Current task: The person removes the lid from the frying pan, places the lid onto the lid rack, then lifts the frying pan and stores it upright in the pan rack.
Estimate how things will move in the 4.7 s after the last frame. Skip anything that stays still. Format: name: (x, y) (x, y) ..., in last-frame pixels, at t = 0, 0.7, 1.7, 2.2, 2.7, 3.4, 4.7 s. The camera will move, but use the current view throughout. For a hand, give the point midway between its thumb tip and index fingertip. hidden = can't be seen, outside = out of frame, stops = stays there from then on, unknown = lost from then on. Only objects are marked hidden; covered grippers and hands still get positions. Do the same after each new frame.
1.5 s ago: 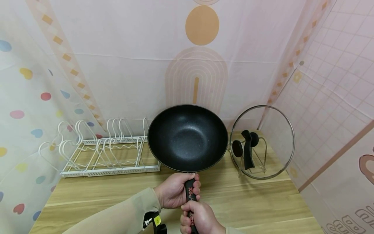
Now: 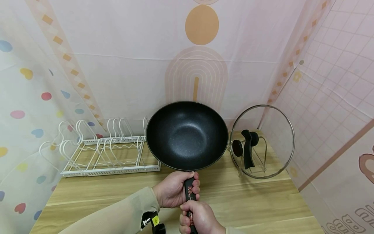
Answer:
black frying pan: (187, 138) (186, 136) (179, 135) (177, 134) (174, 134) (169, 132) (161, 131)
right hand: (176, 210) (174, 210) (168, 209) (166, 210) (164, 209) (160, 209) (149, 210)

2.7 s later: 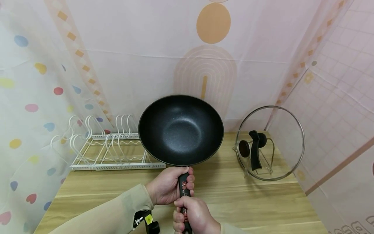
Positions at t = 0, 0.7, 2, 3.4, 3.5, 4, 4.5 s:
black frying pan: (181, 132) (177, 130) (169, 129) (157, 127) (156, 127) (152, 127) (147, 127)
left hand: (182, 170) (178, 169) (170, 169) (159, 166) (158, 166) (154, 166) (149, 166)
right hand: (170, 206) (166, 206) (155, 206) (144, 205) (143, 205) (138, 206) (133, 209)

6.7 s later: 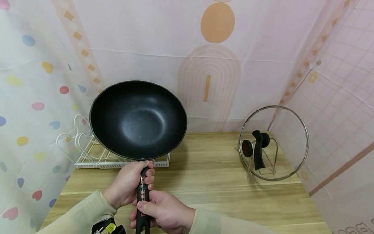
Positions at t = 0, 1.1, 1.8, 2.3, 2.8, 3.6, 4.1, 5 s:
black frying pan: (139, 122) (133, 119) (129, 115) (126, 112) (124, 110) (122, 108) (120, 107) (116, 105)
left hand: (144, 163) (140, 164) (138, 163) (137, 161) (135, 161) (132, 161) (130, 162) (127, 160)
right hand: (126, 203) (125, 206) (126, 204) (126, 203) (125, 201) (123, 200) (121, 199) (117, 204)

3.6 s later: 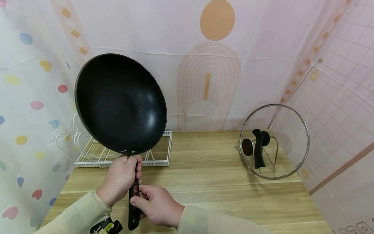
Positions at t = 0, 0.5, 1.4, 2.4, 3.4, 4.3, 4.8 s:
black frying pan: (121, 107) (119, 106) (115, 104) (113, 104) (116, 107) (121, 114) (124, 118)
left hand: (132, 160) (129, 161) (126, 159) (124, 160) (123, 163) (126, 167) (128, 168)
right hand: (122, 199) (120, 198) (116, 203) (116, 202) (117, 203) (119, 206) (121, 207)

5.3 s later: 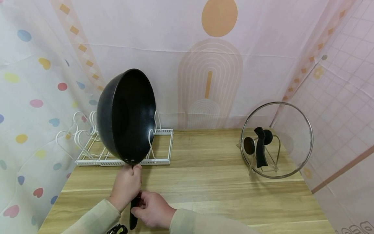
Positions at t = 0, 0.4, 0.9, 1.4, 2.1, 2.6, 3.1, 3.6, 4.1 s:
black frying pan: (127, 118) (129, 121) (132, 125) (134, 129) (135, 132) stops
left hand: (130, 169) (132, 169) (135, 172) (137, 174) (138, 177) (139, 177) (141, 178) stops
right hand: (124, 206) (126, 207) (129, 208) (131, 211) (134, 213) (134, 211) stops

